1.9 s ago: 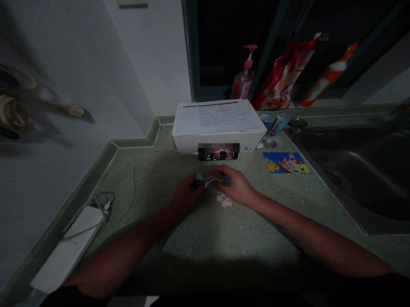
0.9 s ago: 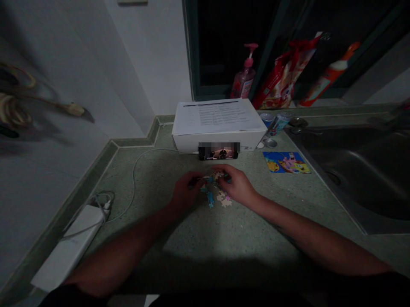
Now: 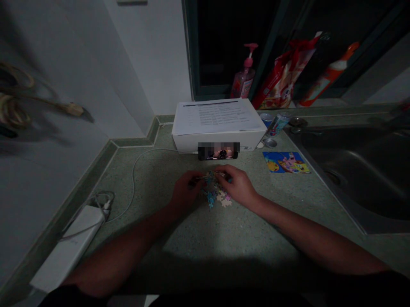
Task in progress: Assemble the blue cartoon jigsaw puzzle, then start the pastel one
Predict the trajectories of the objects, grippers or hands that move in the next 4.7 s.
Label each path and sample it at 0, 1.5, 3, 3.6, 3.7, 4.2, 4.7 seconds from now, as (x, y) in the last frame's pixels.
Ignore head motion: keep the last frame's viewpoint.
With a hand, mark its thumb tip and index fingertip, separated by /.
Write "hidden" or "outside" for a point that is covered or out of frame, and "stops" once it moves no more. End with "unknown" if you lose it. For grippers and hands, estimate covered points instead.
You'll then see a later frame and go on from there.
right hand: (217, 175)/(212, 173) (215, 178)/(208, 175) (211, 187)/(206, 179) (214, 181)/(210, 179) (214, 181)/(209, 179) (214, 182)/(209, 181) (210, 185)/(208, 186)

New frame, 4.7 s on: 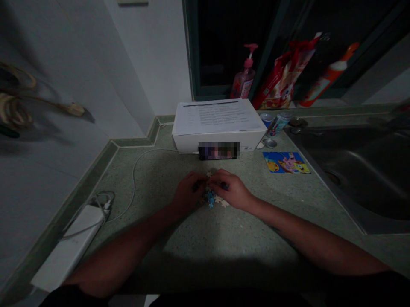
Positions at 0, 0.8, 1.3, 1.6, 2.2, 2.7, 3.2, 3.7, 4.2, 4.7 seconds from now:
bunch of pastel jigsaw pieces: (210, 186) (211, 188) (211, 185) (210, 189) (213, 191) (218, 192) (216, 190) (221, 190) stops
left hand: (202, 184)/(207, 183) (203, 185)/(208, 182) (201, 182)/(206, 178) (205, 195)/(209, 183) (206, 192)/(211, 185) (206, 195)/(210, 186) (212, 194)/(217, 192) (216, 190)/(221, 187) (216, 191)/(222, 188) (214, 187)/(222, 183)
right hand: (210, 185)/(208, 186) (209, 186)/(206, 182) (212, 189)/(207, 175) (215, 197)/(207, 183) (220, 187)/(208, 183) (226, 200)/(224, 179) (225, 191)/(218, 188) (228, 185)/(217, 183) (221, 189)/(215, 177) (224, 185)/(214, 179)

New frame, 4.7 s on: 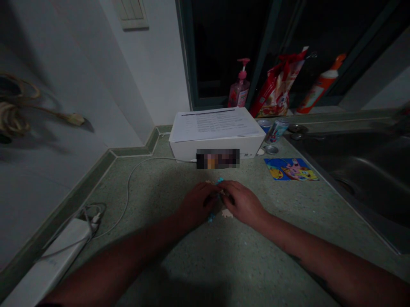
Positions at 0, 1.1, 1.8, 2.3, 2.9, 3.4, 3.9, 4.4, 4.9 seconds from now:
left hand: (213, 197)/(222, 192) (215, 199)/(221, 194) (207, 190)/(216, 189) (213, 198)/(218, 187) (210, 196)/(216, 191) (208, 195)/(214, 188) (212, 197)/(217, 196) (210, 194)/(215, 193) (210, 194)/(213, 191)
right hand: (225, 194)/(213, 188) (224, 194)/(211, 187) (220, 195)/(211, 187) (224, 190)/(214, 188) (238, 196)/(232, 190) (234, 200)/(227, 196) (222, 198)/(221, 201) (225, 190)/(219, 188) (221, 197)/(219, 197)

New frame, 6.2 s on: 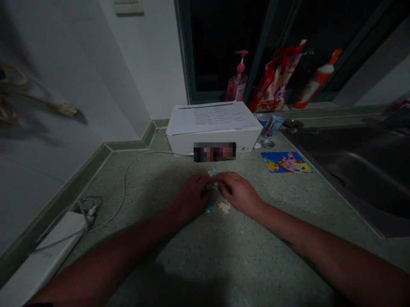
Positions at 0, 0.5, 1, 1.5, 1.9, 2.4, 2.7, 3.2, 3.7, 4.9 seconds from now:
bunch of pastel jigsaw pieces: (215, 187) (215, 185) (214, 187) (217, 192) (217, 196) (216, 197) (216, 195) (216, 196) (218, 194) (214, 193)
left hand: (207, 189)/(215, 183) (201, 185)/(210, 180) (201, 186)/(212, 179) (193, 205)/(206, 185) (200, 198)/(211, 197) (204, 194)/(211, 196) (203, 192)/(209, 193) (211, 203)/(216, 195) (206, 195)/(213, 191) (206, 198)/(212, 198)
right hand: (223, 185)/(212, 182) (218, 188)/(211, 177) (223, 184)/(211, 182) (234, 207)/(224, 185) (228, 199)/(219, 194) (226, 190)/(216, 190) (221, 193)/(214, 181) (219, 195)/(212, 189) (225, 185)/(217, 183) (221, 203)/(215, 200)

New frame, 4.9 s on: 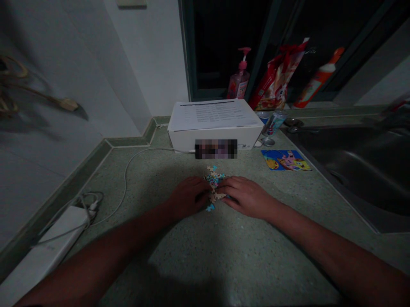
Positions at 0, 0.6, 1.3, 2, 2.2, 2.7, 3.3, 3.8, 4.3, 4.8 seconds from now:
bunch of pastel jigsaw pieces: (215, 189) (214, 187) (214, 187) (226, 187) (225, 188) (220, 188) (221, 188) (222, 188) (218, 189) (215, 190)
left hand: (207, 194)/(213, 194) (207, 195)/(213, 192) (210, 192)/(212, 192) (207, 190)/(211, 186) (208, 192)/(213, 185) (212, 198)/(214, 186) (211, 198)/(215, 187) (211, 199)/(215, 187) (213, 197)/(215, 186) (211, 190)/(210, 191)
right hand: (222, 199)/(216, 196) (223, 188)/(215, 189) (217, 192)/(210, 190) (236, 187)/(232, 176) (238, 206)/(231, 183) (234, 191)/(227, 187) (247, 200)/(241, 193) (245, 198)/(241, 195) (224, 186)/(224, 187) (219, 188)/(213, 188)

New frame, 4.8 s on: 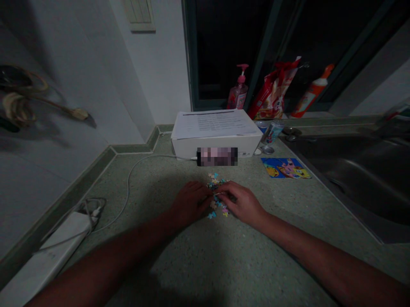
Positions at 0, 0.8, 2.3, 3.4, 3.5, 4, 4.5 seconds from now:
left hand: (212, 197)/(211, 198) (208, 192)/(209, 193) (205, 198)/(217, 187) (206, 192)/(211, 186) (208, 193)/(211, 186) (206, 191)/(212, 186) (206, 195)/(206, 188)
right hand: (220, 195)/(214, 195) (223, 191)/(217, 189) (218, 202)/(213, 188) (233, 205)/(228, 189) (232, 203)/(226, 191) (227, 201)/(220, 186) (220, 196)/(216, 188)

